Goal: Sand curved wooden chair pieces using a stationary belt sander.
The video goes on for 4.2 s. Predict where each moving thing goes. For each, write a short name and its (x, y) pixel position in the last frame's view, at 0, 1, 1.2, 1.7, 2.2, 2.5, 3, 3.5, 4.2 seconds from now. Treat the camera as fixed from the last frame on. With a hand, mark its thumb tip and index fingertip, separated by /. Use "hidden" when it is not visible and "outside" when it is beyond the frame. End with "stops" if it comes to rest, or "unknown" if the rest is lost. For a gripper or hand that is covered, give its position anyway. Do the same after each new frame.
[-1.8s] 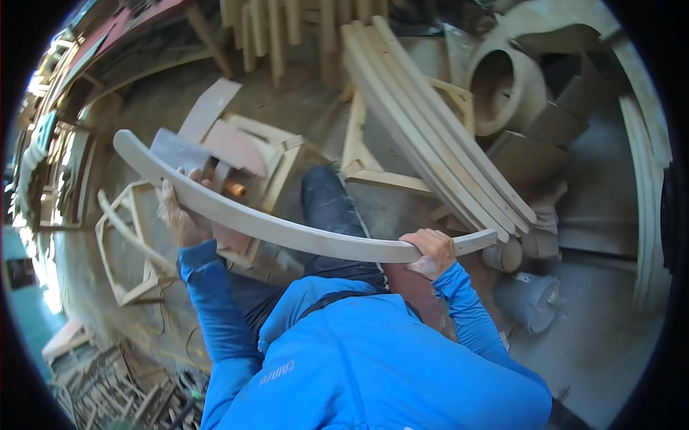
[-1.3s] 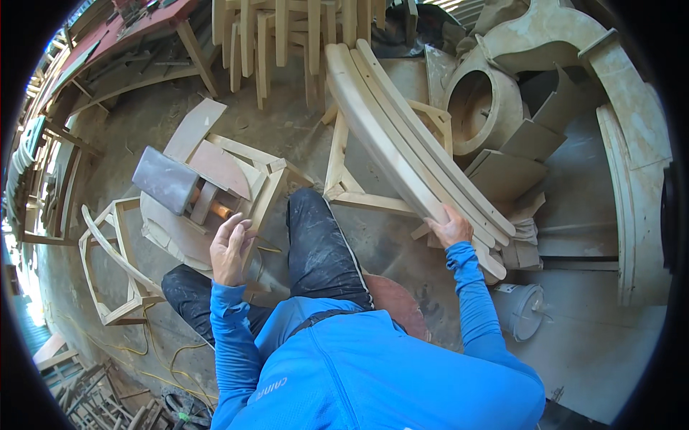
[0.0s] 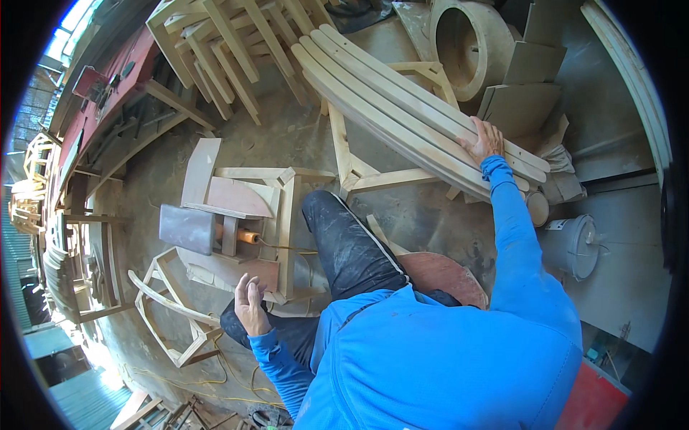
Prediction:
left hand: (252, 283)/(248, 273) (278, 254)/(272, 239) (241, 298)/(236, 289) (244, 338)/(243, 332) (196, 335)/(196, 331) (193, 324)/(194, 321) (201, 327)/(203, 324) (212, 332)/(215, 330) (232, 336)/(235, 336)
right hand: (460, 139)/(474, 117) (454, 141)/(471, 116) (445, 137)/(460, 120) (446, 132)/(454, 121) (484, 164)/(504, 151) (523, 176)/(535, 170) (517, 173)/(525, 168) (532, 170)/(543, 176) (545, 174)/(543, 175)

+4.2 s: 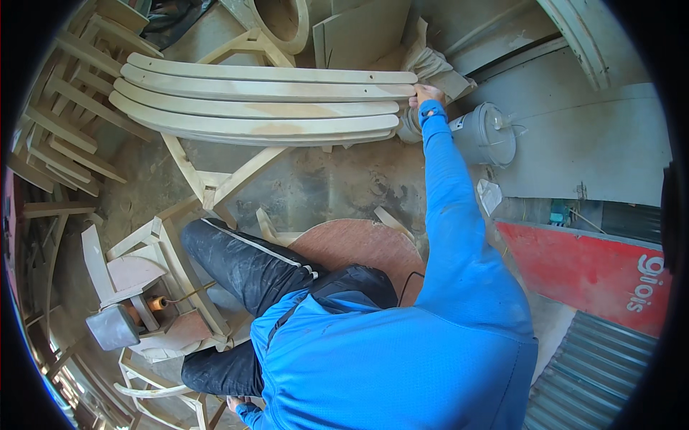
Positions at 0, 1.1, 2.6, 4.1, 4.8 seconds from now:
curved wooden slat with orange knot: (165, 392) (165, 399) (142, 382) (161, 336) (155, 342)
left hand: (217, 390)/(220, 388) (206, 363)/(215, 370) (145, 358)/(140, 348) (126, 322)/(110, 332) (112, 326)/(97, 332)
right hand: (414, 85)/(413, 87) (186, 222)/(175, 227) (257, 289)/(239, 275) (324, 225)/(288, 210) (294, 251)/(258, 251)

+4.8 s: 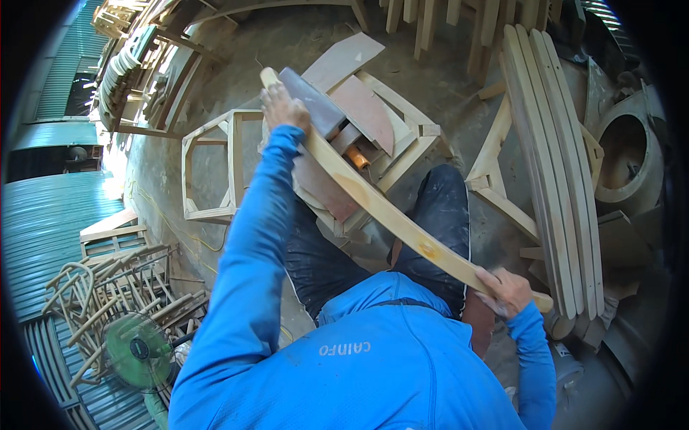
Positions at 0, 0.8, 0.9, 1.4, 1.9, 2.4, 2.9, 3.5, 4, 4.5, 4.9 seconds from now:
curved wooden slat with orange knot: (382, 210) (367, 187) (384, 197) (362, 181) (388, 205) (345, 158) (368, 191) (327, 140) (301, 95) (319, 135) (334, 182)
left hand: (296, 101)/(276, 82) (301, 97)/(276, 81) (323, 111)/(296, 92) (292, 88)/(270, 75) (332, 124)/(305, 102) (283, 70)/(266, 58) (340, 136)/(310, 115) (293, 81)/(272, 67) (273, 52)/(253, 47) (291, 89)/(268, 81) (342, 195)/(335, 184)
right hand: (481, 296)/(480, 269) (482, 283)/(480, 253) (496, 300)/(497, 271) (471, 277)/(472, 244) (487, 299)/(488, 270) (435, 247)/(422, 214) (447, 282)/(438, 251) (395, 220)/(378, 182) (358, 163)/(342, 128) (392, 213)/(374, 175) (418, 271)/(410, 240)

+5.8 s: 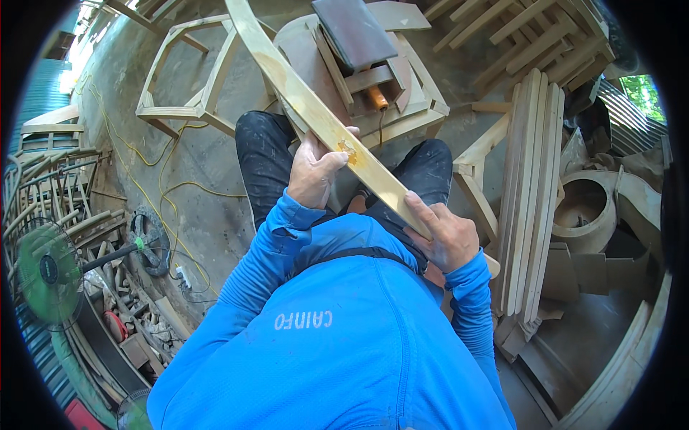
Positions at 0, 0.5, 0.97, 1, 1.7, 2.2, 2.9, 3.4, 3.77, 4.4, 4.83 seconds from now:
curved wooden slat with orange knot: (323, 124) (327, 121) (322, 123) (322, 123) (330, 115) (320, 105) (306, 154) (263, 159) (256, 164) (258, 165) (243, 169)
left hand: (345, 156)/(338, 123) (345, 146)/(337, 124) (341, 149)/(334, 122) (340, 150)/(334, 122) (330, 151)/(338, 107) (330, 124)/(326, 106) (235, 108)/(268, 115) (200, 135)/(220, 135) (195, 141)/(211, 140) (202, 149)/(209, 144) (200, 157)/(201, 152)
right hand: (412, 232)/(410, 193) (410, 231)/(408, 193) (407, 231)/(406, 194) (407, 232)/(406, 194) (398, 257)/(407, 199) (423, 213)/(407, 199) (425, 220)/(423, 186) (457, 228)/(472, 195) (455, 223)/(472, 192) (453, 223)/(468, 192) (445, 230)/(458, 193)

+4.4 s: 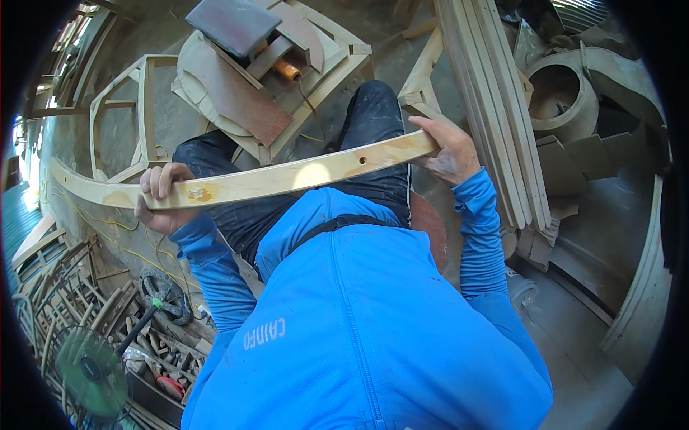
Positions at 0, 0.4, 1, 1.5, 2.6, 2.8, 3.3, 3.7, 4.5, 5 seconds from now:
curved wooden slat with orange knot: (183, 195) (172, 205) (189, 192) (197, 184) (336, 122) (336, 126) (305, 103) (322, 113) (256, 53) (316, 98)
left hand: (139, 205)/(144, 196) (140, 212)/(142, 206) (150, 198)/(152, 191) (157, 194)/(159, 186) (251, 37)/(214, 21) (260, 37)/(235, 19) (226, 19)/(207, 3) (250, 28)/(228, 8) (214, 4)/outside (280, 46)/(257, 21)
right hand: (412, 157)/(412, 119) (403, 168)/(403, 125) (415, 152)/(413, 129) (424, 148)/(419, 132) (434, 206)/(445, 178) (437, 216)/(443, 180) (410, 184)/(402, 150) (429, 206)/(417, 175) (333, 114)/(319, 76) (413, 201)/(403, 169)

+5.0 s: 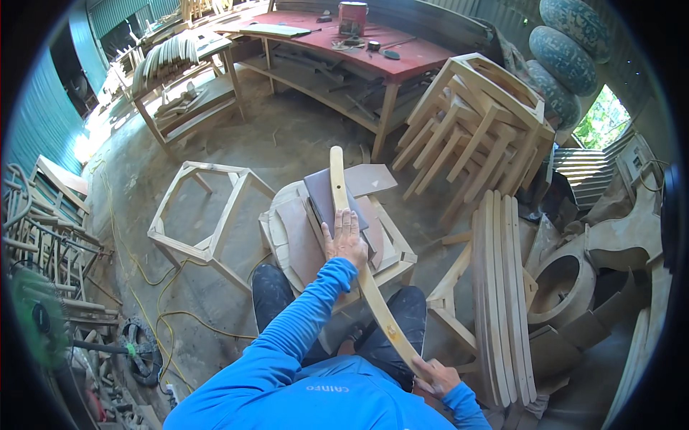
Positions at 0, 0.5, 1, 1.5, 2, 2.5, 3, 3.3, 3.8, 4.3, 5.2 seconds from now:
curved wooden slat with orange knot: (371, 292) (353, 243) (331, 193) (347, 241) (355, 251) (331, 193) (353, 252) (344, 227) (322, 176) (310, 148) (350, 245)
left hand: (359, 241)/(350, 213) (340, 180)/(334, 156) (320, 139)/(315, 123) (342, 208)/(329, 183) (346, 207)/(336, 181) (321, 148)/(312, 132) (343, 212)/(326, 188) (335, 186)/(319, 165) (315, 143)/(301, 127) (307, 121)/(294, 110) (344, 208)/(325, 184)
right hand: (417, 381)/(416, 357) (396, 339)/(397, 312) (370, 274)/(370, 243) (388, 320)/(388, 291) (406, 348)/(405, 324) (369, 271)/(367, 241) (399, 336)/(399, 310) (387, 310)/(385, 287) (354, 247)/(347, 225) (330, 202)/(326, 182) (390, 332)/(387, 304)

